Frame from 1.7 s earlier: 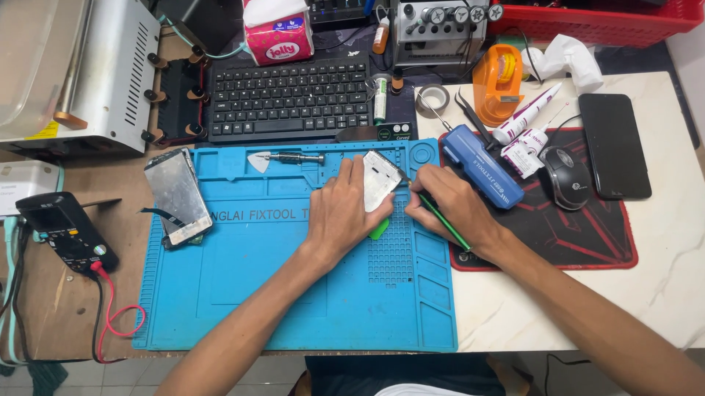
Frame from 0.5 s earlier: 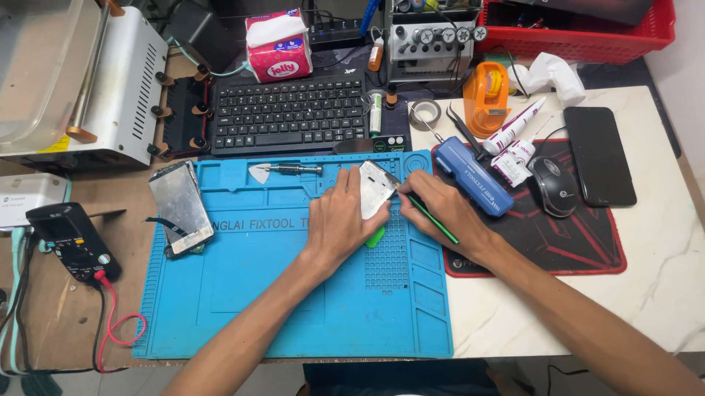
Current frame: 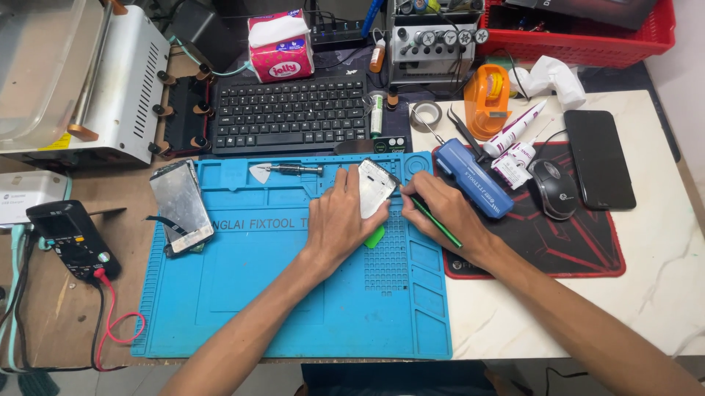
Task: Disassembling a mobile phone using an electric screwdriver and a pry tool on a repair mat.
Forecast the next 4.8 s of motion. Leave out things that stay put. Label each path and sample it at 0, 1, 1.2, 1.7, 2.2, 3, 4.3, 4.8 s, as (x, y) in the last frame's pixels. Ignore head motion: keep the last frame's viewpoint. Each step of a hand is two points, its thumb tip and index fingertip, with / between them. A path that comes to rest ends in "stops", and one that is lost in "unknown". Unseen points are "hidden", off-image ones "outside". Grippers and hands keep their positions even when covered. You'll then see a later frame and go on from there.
phone chassis with silver plate: (365, 194) (358, 180) (361, 180) (361, 191) stops
left hand: (389, 201)/(354, 171) (381, 184)/(341, 145) (384, 187)/(344, 146) (389, 200)/(352, 165) (392, 208)/(358, 166) (386, 200)/(352, 165) stops
right hand: (402, 195)/(405, 196) (414, 189)/(411, 182) (413, 190)/(412, 183) (403, 195)/(404, 192) (403, 190)/(405, 190) (404, 193)/(410, 186) (401, 192)/(406, 194) (401, 189)/(404, 191)

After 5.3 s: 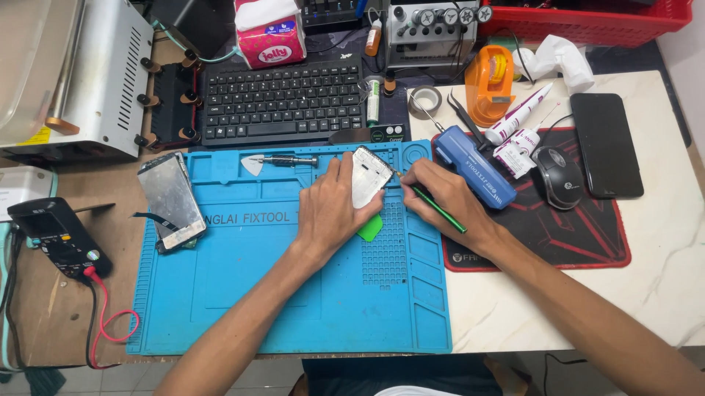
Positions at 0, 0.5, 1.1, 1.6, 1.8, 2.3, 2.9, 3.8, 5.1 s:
left hand: (385, 192)/(349, 157) (385, 192)/(347, 158) (386, 193)/(349, 158) (386, 193)/(349, 159) (385, 194)/(348, 159) (386, 192)/(349, 157) (387, 192)/(349, 159) (387, 191)/(349, 159) (381, 186)/(339, 143)
right hand: (401, 183)/(404, 187) (399, 183)/(396, 182) (401, 185)/(405, 188) (398, 184)/(401, 187) (397, 185)/(399, 188) (393, 184)/(392, 186) (401, 188)/(404, 190) (395, 188)/(398, 185) (405, 173)/(403, 165)

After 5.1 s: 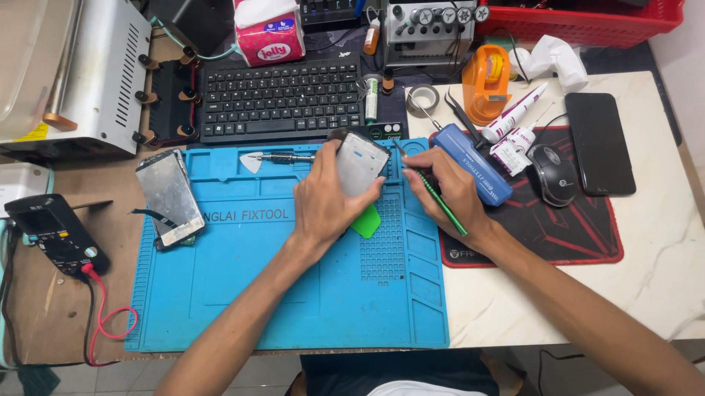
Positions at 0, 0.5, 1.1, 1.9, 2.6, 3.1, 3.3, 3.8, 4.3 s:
phone chassis with silver plate: (354, 173) (340, 169) (334, 183) (330, 184) (301, 174) (302, 177) (293, 177) (293, 178) (297, 171)
green-handled blade tool: (433, 192) (405, 149) (394, 129) (387, 141) (402, 128) (411, 122) (403, 130) (376, 168) (379, 163)
left hand: (381, 182)/(340, 140) (373, 177)/(324, 139) (312, 140)/(362, 155) (306, 134)/(367, 155) (267, 118)/(345, 149) (266, 129)/(332, 134) (259, 129)/(318, 130) (259, 130)/(318, 137) (250, 133)/(305, 101)
right hand: (405, 169)/(403, 162) (360, 143)/(360, 128) (348, 135)/(348, 139) (350, 126)/(350, 128) (357, 120)/(379, 142) (360, 104)/(355, 113) (345, 121)/(343, 131) (323, 153)/(317, 149) (352, 161)/(358, 163)

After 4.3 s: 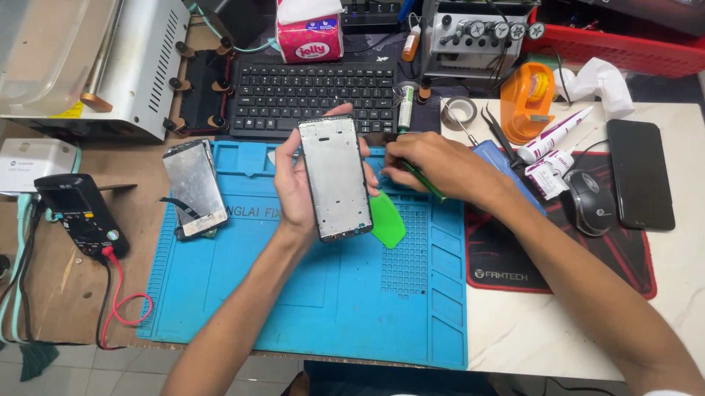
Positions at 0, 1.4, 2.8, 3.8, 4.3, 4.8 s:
phone chassis with silver plate: (336, 177) (338, 181) (332, 174) (300, 157) (303, 158) (342, 178)
green-handled blade tool: (416, 175) (392, 207) (387, 200) (381, 198) (395, 179) (428, 128)
green plastic pry card: (386, 221) (386, 221) (386, 221) (377, 220) (386, 215) (415, 142)
left hand: (294, 134)/(351, 106) (303, 151)/(329, 117) (332, 159)/(319, 117) (292, 140)/(273, 103) (292, 138)/(271, 102) (339, 158)/(337, 119)
right hand: (389, 171)/(395, 172) (362, 184)/(364, 179) (361, 182)/(363, 179) (357, 228)/(368, 193) (374, 193)/(376, 172) (409, 131)/(413, 128)

